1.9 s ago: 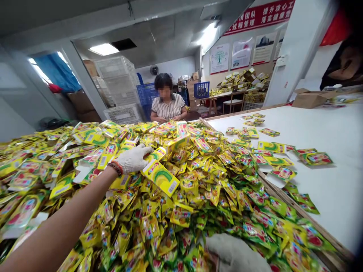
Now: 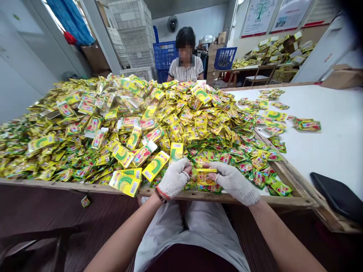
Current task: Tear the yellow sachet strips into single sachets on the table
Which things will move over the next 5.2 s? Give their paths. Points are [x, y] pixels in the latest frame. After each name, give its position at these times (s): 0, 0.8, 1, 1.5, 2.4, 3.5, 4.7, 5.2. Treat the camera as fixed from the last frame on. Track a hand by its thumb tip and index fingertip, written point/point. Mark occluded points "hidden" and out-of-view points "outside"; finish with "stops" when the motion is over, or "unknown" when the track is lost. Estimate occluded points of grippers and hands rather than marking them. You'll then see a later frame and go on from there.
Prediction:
yellow-green small carton: [156, 165] [158, 162] [165, 165] [181, 177] [185, 182] [191, 187] hidden hidden
bunch of yellow and green sachets: hidden hidden hidden hidden hidden hidden [212, 164] [217, 169]
left hand: [193, 167]/[192, 172] [161, 168]/[159, 159] [164, 167]/[166, 162] [176, 187]/[179, 168] [179, 190]/[185, 172] [188, 193]/[192, 172] [211, 168]/[208, 169] [217, 174]/[210, 177]
right hand: [210, 174]/[206, 170] [198, 176]/[197, 169] [197, 173]/[194, 166] [198, 171]/[196, 166] [202, 173]/[199, 168] [197, 189]/[197, 196] [214, 168]/[215, 166] [219, 167]/[217, 167]

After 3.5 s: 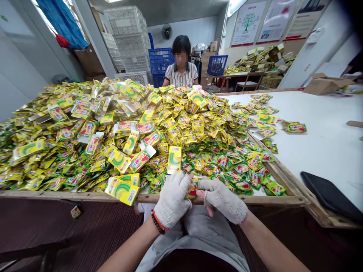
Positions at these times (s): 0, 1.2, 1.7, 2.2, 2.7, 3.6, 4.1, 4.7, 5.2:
yellow-green small carton: [123, 190] [123, 190] [123, 190] [123, 190] [123, 190] [127, 195] [172, 187] [183, 190] [186, 191]
bunch of yellow and green sachets: hidden [211, 165] [217, 170] [232, 175] [205, 174] [199, 179] [198, 181] [197, 185] [199, 188]
left hand: [188, 195]/[192, 174] [211, 170]/[207, 171] [216, 176]/[209, 179] [208, 175]/[204, 169] [204, 176]/[196, 176] [122, 201]/[133, 182] [174, 211]/[165, 169] [174, 200]/[180, 178] [176, 200]/[183, 178]
right hand: [198, 191]/[198, 198] [213, 169]/[214, 168] [218, 169]/[216, 168] [230, 170]/[226, 170] [205, 170]/[205, 170] [195, 181]/[196, 176] [192, 176]/[187, 175] [192, 182]/[190, 181] [199, 189]/[195, 180]

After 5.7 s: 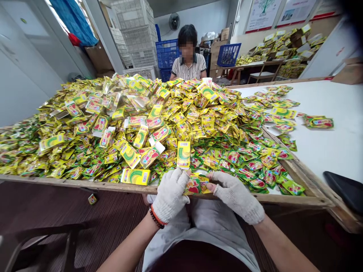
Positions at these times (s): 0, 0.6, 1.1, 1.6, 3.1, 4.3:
yellow-green small carton: [183, 154] [183, 154] [183, 154] [183, 154] [200, 166] [201, 183]
yellow-green small carton: [194, 185] [198, 188] [207, 175] [347, 124] hidden hidden
left hand: [183, 193]/[191, 172] [195, 196]/[195, 172] [195, 180]/[192, 169] [214, 161]/[210, 158] [203, 174]/[192, 152] [194, 193]/[200, 174]
right hand: [206, 184]/[202, 176] [203, 190]/[209, 202] [223, 175]/[223, 181] [226, 176]/[228, 174] unknown

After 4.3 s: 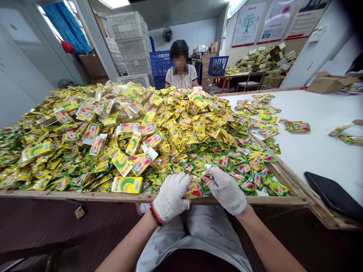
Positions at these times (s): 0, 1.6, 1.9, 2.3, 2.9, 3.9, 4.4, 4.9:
yellow-green small carton: [143, 162] [143, 162] [143, 162] [143, 162] [143, 162] [145, 158] [158, 164] [184, 184]
bunch of yellow and green sachets: hidden hidden hidden [200, 163] [194, 171] [203, 169] [197, 169] [197, 181]
left hand: [187, 199]/[192, 179] [188, 175]/[185, 174] [184, 159]/[185, 157] [179, 158]/[179, 162] [184, 171]/[178, 171] [154, 166]/[150, 156] [156, 172]/[155, 159] [177, 190]/[182, 174]

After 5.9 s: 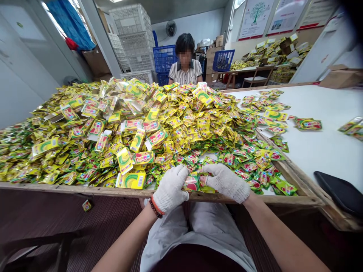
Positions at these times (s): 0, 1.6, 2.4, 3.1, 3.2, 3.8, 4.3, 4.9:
yellow-green small carton: [191, 182] [260, 138] [307, 156] stops
yellow-green small carton: [155, 140] [155, 140] [155, 140] [155, 140] [155, 140] [147, 138] [173, 149] [180, 174]
bunch of yellow and green sachets: hidden hidden [195, 157] [196, 166] [194, 166] [200, 167] [199, 167] [209, 178]
left hand: [185, 190]/[190, 176] [185, 169]/[183, 159] [169, 149]/[169, 149] [193, 167]/[188, 167] [194, 166]/[190, 167] [159, 140]/[151, 125] [169, 148]/[165, 143] [182, 184]/[180, 169]
right hand: [201, 177]/[198, 178] [262, 148]/[255, 150] [194, 162]/[196, 157] [195, 168]/[199, 162] [195, 167]/[198, 159] [195, 171]/[198, 162] [195, 171]/[193, 159] [210, 181]/[206, 174]

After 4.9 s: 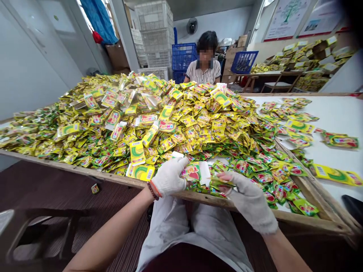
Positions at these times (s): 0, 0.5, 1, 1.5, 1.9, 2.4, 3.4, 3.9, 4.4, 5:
yellow-green small carton: [194, 172] [195, 181] [201, 184] [204, 180] [208, 181] [237, 161] outside outside outside hidden
yellow-green small carton: [176, 158] [176, 158] [176, 158] [176, 158] [176, 158] [176, 158] [176, 158] [176, 158] [176, 158] [174, 168]
bunch of yellow and green sachets: hidden hidden hidden hidden hidden hidden [225, 164] [224, 164] [208, 162] [217, 171]
left hand: [191, 183]/[190, 168] [193, 190]/[193, 173] [195, 191]/[198, 174] [195, 189]/[198, 171] [208, 189]/[201, 163] [200, 165]/[196, 160] [185, 145]/[185, 141] [186, 143]/[185, 142] [204, 162]/[196, 160] [176, 175]/[168, 156]
right hand: [221, 185]/[218, 177] [217, 184]/[214, 177] [215, 181]/[213, 175] [218, 179]/[216, 175] [215, 182]/[219, 193] [250, 171]/[248, 175] [222, 164]/[222, 160] [219, 165]/[222, 167] [211, 165]/[213, 168] [217, 169]/[216, 165]

